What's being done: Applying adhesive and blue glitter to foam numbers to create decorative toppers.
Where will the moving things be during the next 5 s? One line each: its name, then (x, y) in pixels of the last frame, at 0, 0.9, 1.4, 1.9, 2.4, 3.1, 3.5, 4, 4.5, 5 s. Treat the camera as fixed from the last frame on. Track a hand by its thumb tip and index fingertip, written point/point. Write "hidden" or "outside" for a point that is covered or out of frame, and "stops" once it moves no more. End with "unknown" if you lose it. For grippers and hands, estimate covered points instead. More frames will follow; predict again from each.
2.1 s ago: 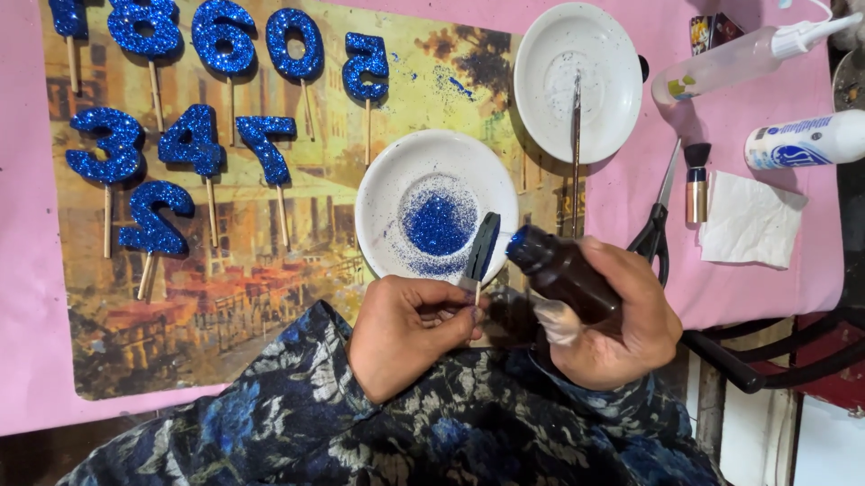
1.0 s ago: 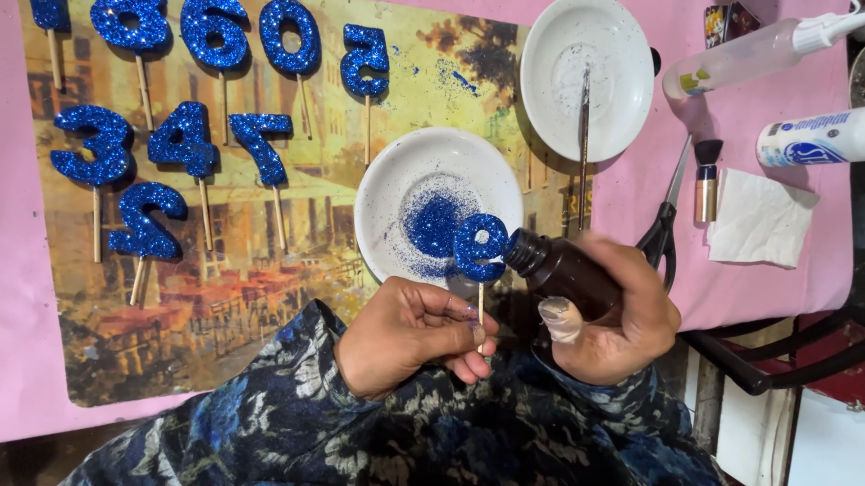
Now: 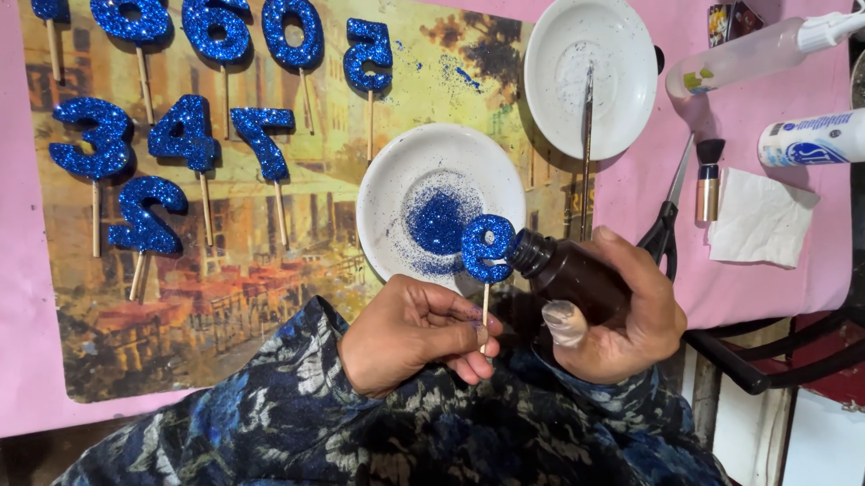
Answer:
blue glitter number 9 topper on a stick: (488, 251) (492, 250) (494, 255) (497, 254) (492, 245) (483, 270) (485, 277) (482, 277) (478, 271) (477, 271)
dark brown glitter bottle: (573, 278) (596, 288) (591, 297) (580, 298) (620, 281) (585, 284) (573, 287) (565, 290) (581, 300) (584, 292)
left hand: (490, 338)/(502, 335) (488, 334)/(497, 325) (485, 330)/(488, 314) (490, 322)/(495, 301) (488, 330)/(498, 320) (480, 355)/(497, 358) (482, 359)/(498, 360) (483, 357)/(500, 358) (480, 358)/(498, 356) (478, 353)/(490, 350)
right hand: (561, 314)/(609, 242) (569, 337)/(645, 265) (571, 335)/(638, 271) (571, 359)/(624, 282) (602, 333)/(661, 259) (626, 287)/(586, 266) (569, 322)/(597, 266) (568, 322)/(584, 261) (569, 336)/(600, 274) (566, 325)/(603, 264)

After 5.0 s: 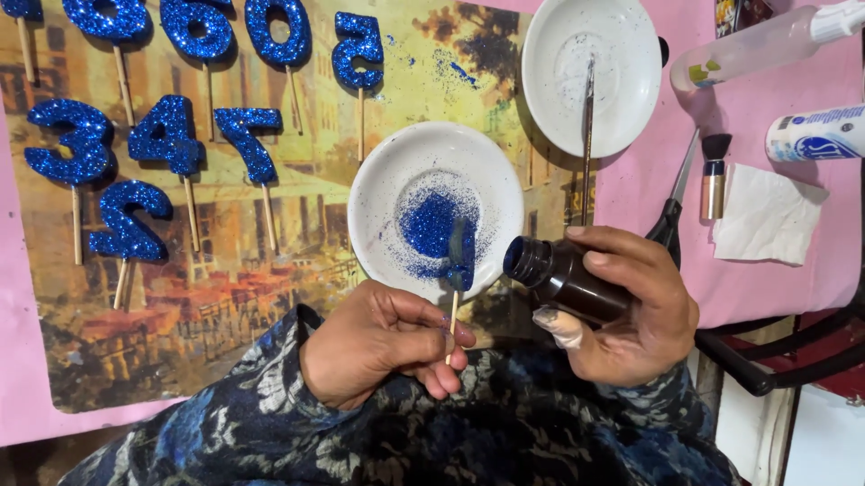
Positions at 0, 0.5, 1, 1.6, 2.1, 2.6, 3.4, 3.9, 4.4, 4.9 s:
blue glitter number 9 topper on a stick: (461, 258) (461, 261) (463, 263) (470, 264) (466, 262) (477, 263) (481, 272) (480, 269) (480, 265) (478, 261)
dark brown glitter bottle: (569, 279) (554, 279) (555, 284) (550, 294) (589, 297) (577, 297) (590, 292) (570, 274) (576, 280) (585, 275)
right hand: (550, 314)/(590, 250) (544, 317)/(619, 250) (547, 324)/(579, 256) (556, 348)/(573, 268) (574, 356)/(619, 275) (675, 322)/(625, 290) (576, 320)/(644, 248) (559, 317)/(563, 246) (573, 325)/(575, 252) (579, 320)/(591, 250)

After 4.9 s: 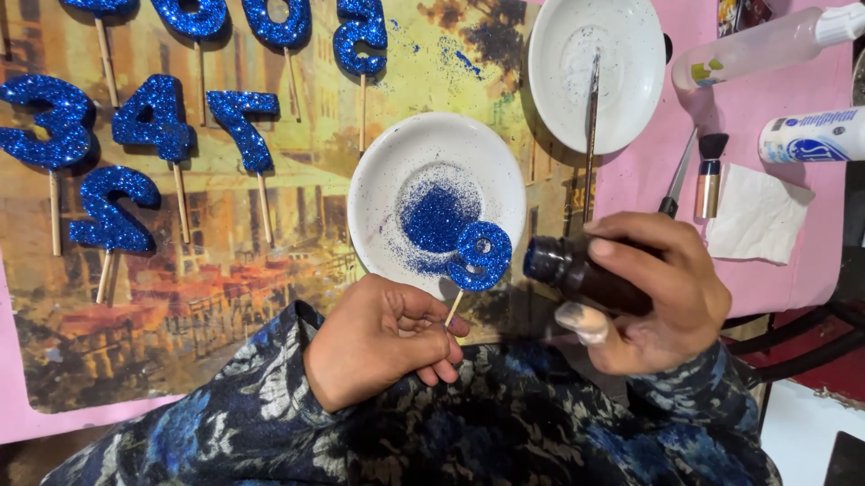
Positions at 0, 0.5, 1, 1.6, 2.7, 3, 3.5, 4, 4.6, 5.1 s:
blue glitter number 9 topper on a stick: (478, 259) (483, 256) (480, 253) (481, 256) (488, 265) (483, 245) (498, 242) (497, 252) (476, 231) (491, 203)
dark brown glitter bottle: (591, 273) (584, 312) (557, 294) (559, 314) (578, 291) (595, 290) (652, 292) (637, 332) (653, 256) (706, 202)
left hand: (453, 344)/(466, 338) (457, 334)/(466, 321) (456, 331)/(464, 321) (455, 325)/(463, 308) (457, 320)/(464, 293) (446, 311)/(448, 290) (462, 309)/(463, 284) (467, 315)/(477, 288) (453, 310)/(466, 290) (452, 301)/(474, 280)
right hand: (584, 317)/(597, 248) (557, 330)/(641, 327) (546, 327)/(579, 284) (545, 346)/(583, 305) (559, 322)/(619, 265) (573, 332)/(623, 259) (626, 332)/(676, 268) (586, 353)/(730, 349) (663, 291)/(701, 235) (657, 200)/(730, 190)

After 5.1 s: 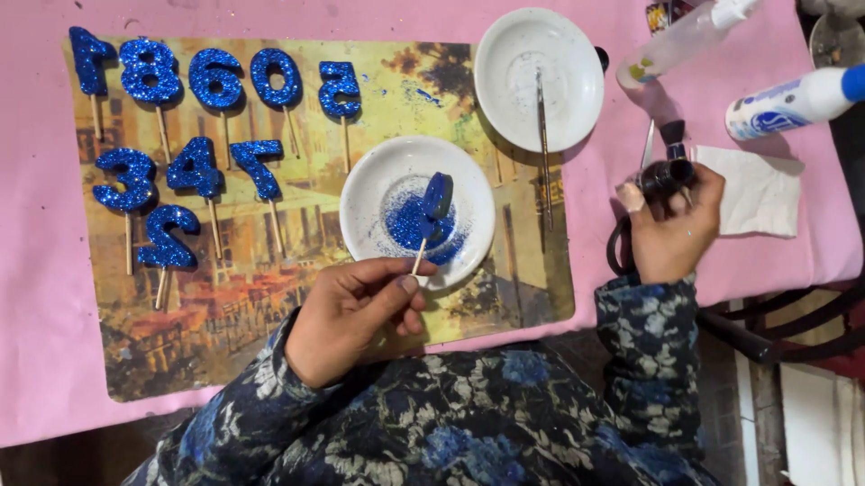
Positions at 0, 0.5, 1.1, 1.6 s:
blue glitter number 9 topper on a stick: (435, 207) (427, 207) (409, 202) (414, 209)
dark brown glitter bottle: (664, 182) (630, 144) (638, 148) (624, 161)
left hand: (412, 288)/(435, 272) (407, 280)/(422, 273) (391, 283)/(409, 272) (395, 285)/(413, 280)
right hand: (620, 190)/(682, 167) (618, 183)/(670, 144) (609, 156)/(651, 130) (590, 183)/(648, 144)

